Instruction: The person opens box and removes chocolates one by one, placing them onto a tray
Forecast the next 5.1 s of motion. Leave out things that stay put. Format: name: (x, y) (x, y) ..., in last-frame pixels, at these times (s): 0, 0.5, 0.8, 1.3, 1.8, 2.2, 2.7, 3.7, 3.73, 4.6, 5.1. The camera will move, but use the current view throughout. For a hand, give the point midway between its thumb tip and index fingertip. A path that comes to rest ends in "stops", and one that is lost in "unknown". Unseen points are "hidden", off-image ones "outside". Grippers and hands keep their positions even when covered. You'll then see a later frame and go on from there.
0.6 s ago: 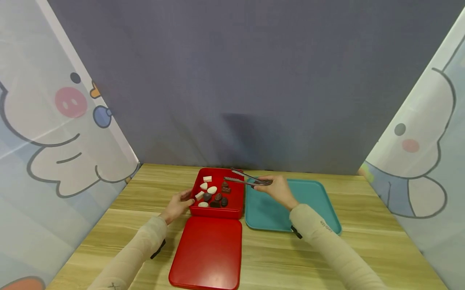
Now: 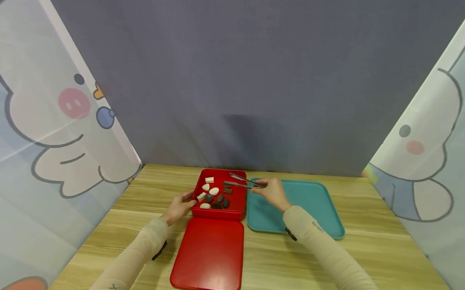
metal tongs: (246, 182) (241, 184) (239, 185) (238, 186) (238, 186) (238, 186) (237, 187) (246, 184) (246, 184) (269, 184) (280, 185)
triangular brown chocolate: (227, 186) (227, 186) (227, 186) (227, 186) (227, 186) (226, 185) (224, 184) (229, 179) (229, 179) (250, 177) (260, 178)
right hand: (252, 189) (247, 191) (243, 192) (242, 191) (242, 191) (241, 191) (241, 192) (251, 193) (252, 192) (276, 192) (288, 193)

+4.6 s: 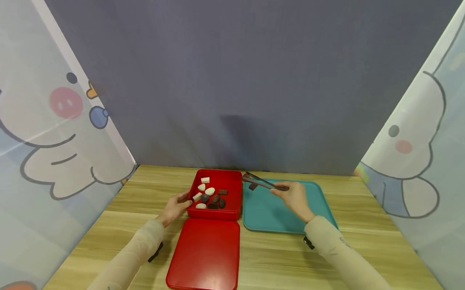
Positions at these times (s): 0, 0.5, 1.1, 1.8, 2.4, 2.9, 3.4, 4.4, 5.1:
metal tongs: (265, 184) (276, 184) (283, 184) (284, 187) (283, 190) (281, 191) (281, 191) (281, 189) (258, 184)
triangular brown chocolate: (246, 176) (256, 177) (265, 179) (267, 183) (266, 186) stops
right hand: (272, 191) (283, 192) (292, 192) (293, 195) (291, 196) (289, 197) (289, 199) (290, 196) (266, 193)

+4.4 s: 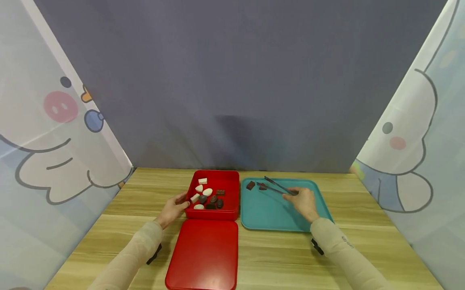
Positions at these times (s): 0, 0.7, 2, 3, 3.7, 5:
metal tongs: (278, 188) (255, 184) (237, 190) (231, 192) (232, 192) (248, 180)
rectangular brown chocolate: (221, 193) (221, 193) (221, 193) (220, 192) (219, 192) (229, 180)
right hand: (287, 195) (263, 192) (242, 197) (236, 196) (237, 197) (253, 187)

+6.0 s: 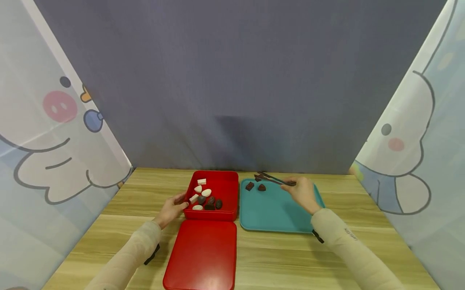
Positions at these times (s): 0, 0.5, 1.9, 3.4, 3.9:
metal tongs: (275, 180) (282, 182) (289, 189) (290, 188) (273, 182)
rectangular brown chocolate: (258, 178) (266, 180) (274, 186) stops
right hand: (283, 186) (291, 188) (299, 197) (299, 196) (281, 189)

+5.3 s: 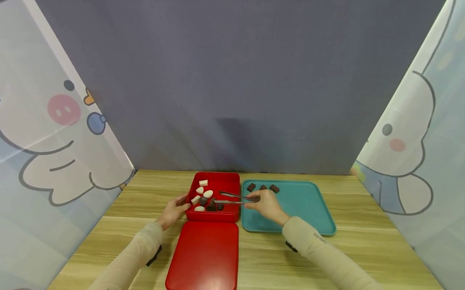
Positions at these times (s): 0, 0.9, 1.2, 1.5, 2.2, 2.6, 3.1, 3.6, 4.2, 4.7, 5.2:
metal tongs: (238, 199) (230, 205) (228, 205) (228, 205) (228, 206) (228, 204) (231, 199) (241, 196) (259, 193) (276, 192) (286, 191)
oval dark chocolate: (211, 209) (211, 209) (211, 209) (211, 209) (210, 207) (210, 204) (212, 197) (222, 193) (239, 188) (254, 186) (264, 185)
right hand: (244, 206) (236, 211) (234, 210) (235, 211) (235, 212) (236, 211) (239, 207) (249, 204) (269, 201) (286, 200) (297, 199)

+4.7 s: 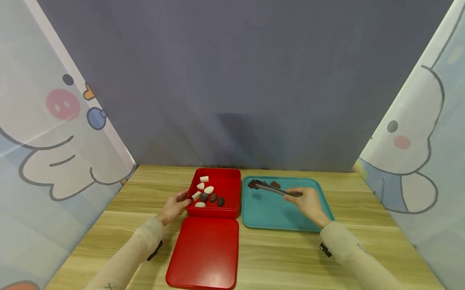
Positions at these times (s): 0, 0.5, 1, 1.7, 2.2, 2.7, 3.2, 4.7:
metal tongs: (277, 189) (287, 189) (295, 187) (307, 188) (308, 192) (308, 191) (309, 191) (258, 180)
oval dark chocolate: (255, 183) (265, 182) (275, 179) (288, 181) (290, 186) (290, 185) (289, 186) hidden
right hand: (287, 197) (297, 197) (306, 195) (319, 197) (321, 201) (320, 201) (320, 201) (266, 188)

